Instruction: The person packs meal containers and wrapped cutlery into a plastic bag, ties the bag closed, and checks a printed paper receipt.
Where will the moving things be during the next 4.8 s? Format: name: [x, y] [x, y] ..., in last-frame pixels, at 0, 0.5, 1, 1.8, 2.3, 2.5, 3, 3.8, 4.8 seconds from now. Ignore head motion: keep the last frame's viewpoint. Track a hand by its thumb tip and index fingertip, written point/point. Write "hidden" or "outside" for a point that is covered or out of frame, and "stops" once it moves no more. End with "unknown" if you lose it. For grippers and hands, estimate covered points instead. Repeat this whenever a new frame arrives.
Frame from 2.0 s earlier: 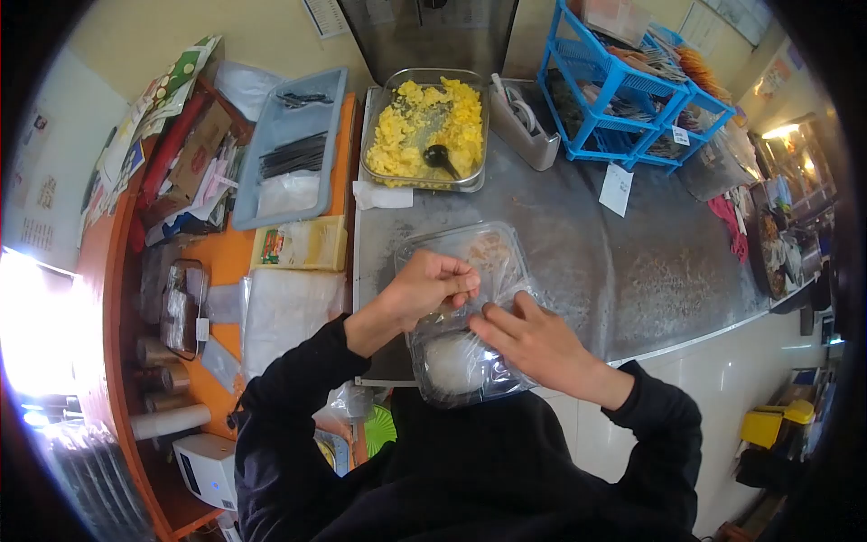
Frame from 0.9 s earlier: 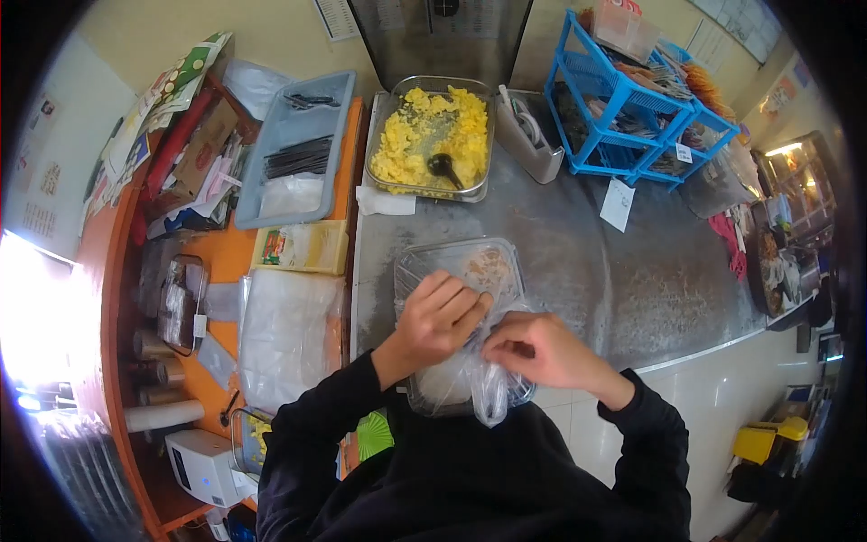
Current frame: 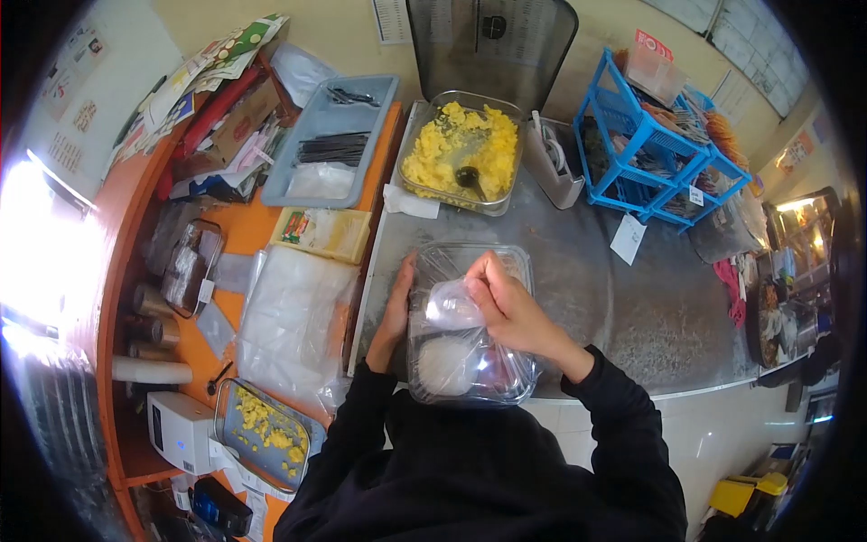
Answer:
clear plastic bag of meal containers: [471, 325] [483, 334] [480, 336] [499, 354] [491, 359] [508, 376] [456, 473] outside outside
left hand: [408, 267]/[417, 247] [433, 260]/[449, 248] [425, 314]/[453, 318] [436, 312]/[478, 315] [442, 324]/[474, 324] [438, 336]/[469, 329] [382, 449]/[396, 411] outside/[323, 537] outside
right hand: [471, 286]/[473, 285] [484, 312]/[480, 301] [557, 310]/[542, 288] [492, 352]/[486, 347] [459, 344]/[463, 346] [502, 337]/[514, 351] [446, 533]/[481, 523] unknown

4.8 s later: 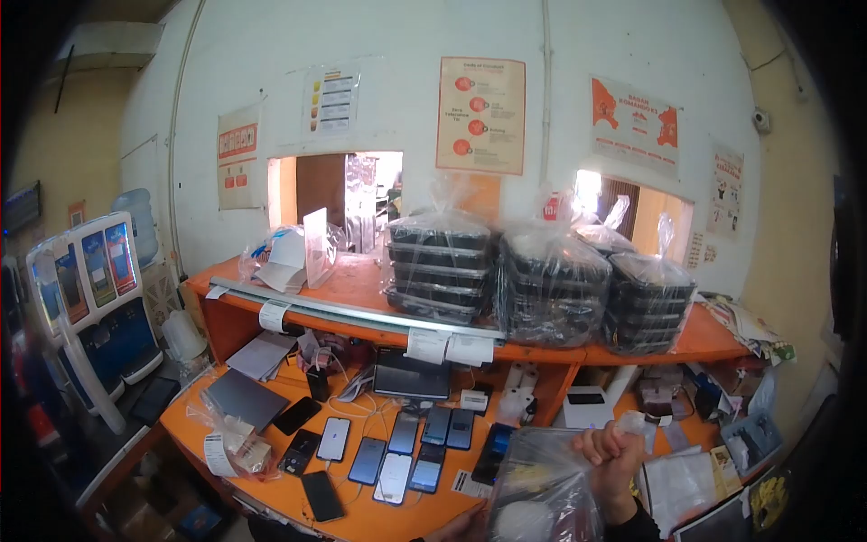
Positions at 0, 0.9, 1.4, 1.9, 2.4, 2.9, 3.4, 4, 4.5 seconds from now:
clear plastic bag of meal containers: [545, 491] [618, 472] [597, 488] [515, 485] [473, 518] [498, 514] [492, 522] [504, 512] [513, 498]
long receipt with QR code: [471, 485] [471, 485] [471, 485] [471, 485] [471, 485] [471, 485] [471, 485] [549, 474] [572, 443]
left hand: [490, 499]/[505, 511] [480, 322]/[492, 290] [492, 333]/[497, 294] [429, 539]/[446, 534] [383, 532]/[400, 530] [421, 534]/[432, 527] outside/[451, 534] outside/[469, 533] outside/[469, 518]
right hand: [618, 426]/[616, 454] [699, 413]/[693, 443] [673, 427]/[666, 455] [592, 471]/[579, 495] [489, 496]/[483, 513] [505, 509]/[500, 508] [562, 477]/[567, 465] [560, 456]/[561, 453] [604, 412]/[602, 409]

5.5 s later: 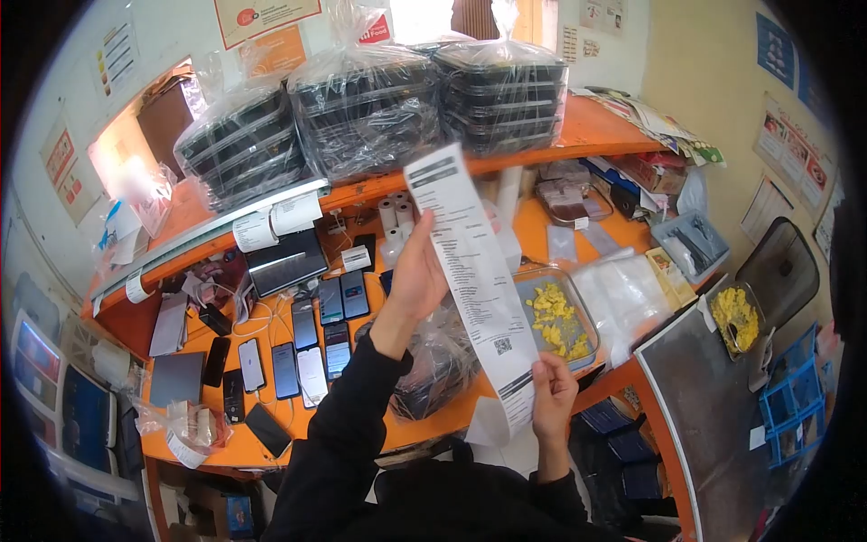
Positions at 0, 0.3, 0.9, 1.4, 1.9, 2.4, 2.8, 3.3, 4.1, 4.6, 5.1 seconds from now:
clear plastic bag of meal containers: [431, 363] [431, 363] [431, 363] [431, 363] [431, 363] [431, 363] [431, 363] [431, 363] [407, 348] [422, 336] [436, 336]
long receipt with QR code: [477, 282] [482, 292] [430, 306] [407, 300] [392, 300] [388, 294] [368, 306] [249, 385] [322, 413] [349, 403] [507, 415]
left hand: [428, 211]/[467, 202] [440, 211]/[467, 206] [390, 193]/[425, 190] [355, 194]/[388, 192] [335, 198]/[369, 194] [325, 205]/[357, 204] [297, 213]/[329, 208] [217, 340]/[223, 325] [290, 390]/[298, 381] [324, 386]/[324, 370] [509, 410]/[510, 379]
right hand: [537, 364]/[536, 354] [523, 378]/[526, 361] [464, 419]/[469, 383] [450, 415]/[449, 387] [439, 415]/[436, 389] [444, 405]/[444, 383] [435, 411]/[429, 393] [469, 341]/[464, 329] [438, 316]/[429, 312] [452, 302]/[445, 301] [672, 380]/[679, 372]

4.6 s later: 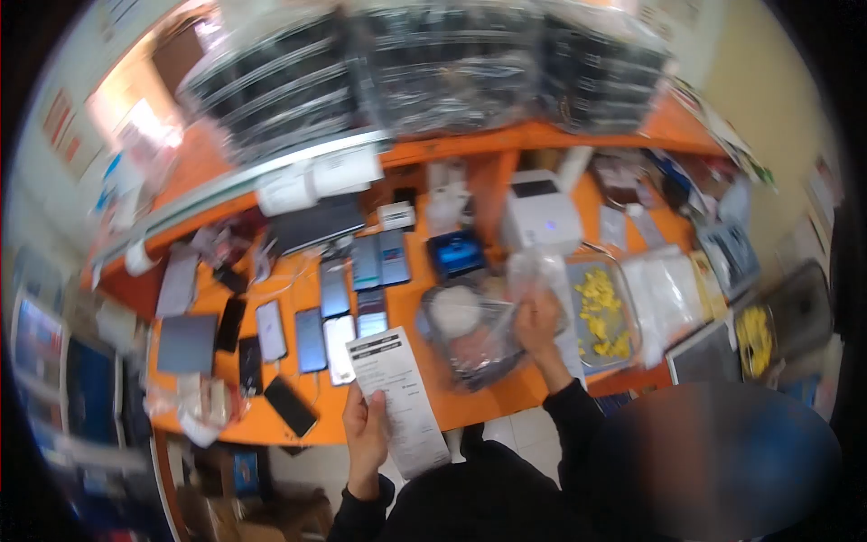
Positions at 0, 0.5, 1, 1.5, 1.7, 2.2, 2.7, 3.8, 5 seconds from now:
clear plastic bag of meal containers: [481, 325] [492, 323] [492, 323] [492, 323] [492, 323] [492, 323] [492, 323] [492, 323] [498, 315]
long receipt with QR code: [400, 402] [606, 437] [736, 421] [749, 410] [744, 409] [766, 397] [739, 413] [474, 351] [450, 357]
left hand: [378, 393]/[377, 371] [578, 429]/[585, 398] [725, 420]/[728, 404] [742, 408]/[742, 395] [736, 407]/[737, 394] [752, 395]/[759, 372] [701, 417]/[701, 394] [485, 414]/[482, 409] [554, 356]/[566, 335]
right hand: [526, 296]/[516, 293] [705, 402]/[712, 395] [776, 399]/[779, 399] [771, 405]/[772, 409] [765, 413]/[767, 417] [782, 393]/[783, 387] [728, 373]/[729, 355] [449, 277]/[449, 259] [585, 289]/[582, 288]

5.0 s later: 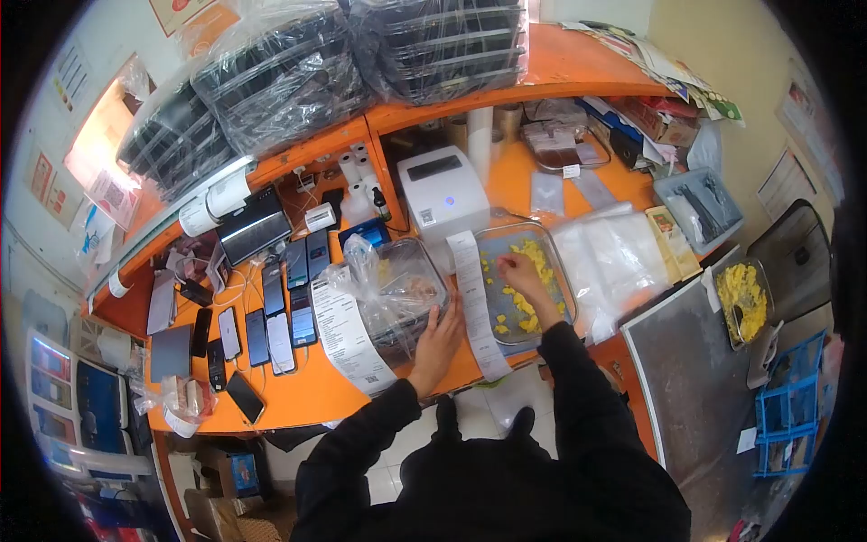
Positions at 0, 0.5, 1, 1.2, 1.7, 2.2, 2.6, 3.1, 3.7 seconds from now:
narrow printed order ticket strip: [477, 306] [480, 306] [427, 335] [427, 369] [384, 358] [406, 374] [398, 378] [256, 370] [236, 429]
small white paper slip: [440, 257] [440, 257] [440, 257] [438, 258] [461, 301] [419, 404] [370, 414] [298, 423] [279, 441]
left hand: [450, 335]/[460, 312] [435, 358]/[440, 340] [446, 366]/[421, 331] [435, 395]/[426, 370] [402, 394]/[387, 360] [412, 405]/[412, 381] [397, 409]/[394, 385] [269, 416]/[271, 391] [239, 430]/[238, 426]
right hand: [497, 262]/[496, 261] [471, 238]/[478, 242] [442, 306]/[440, 317] [454, 262]/[453, 255] [466, 302]/[474, 296] [472, 229]/[478, 233] [467, 212]/[478, 212] [256, 398]/[257, 389] [331, 228]/[328, 226]

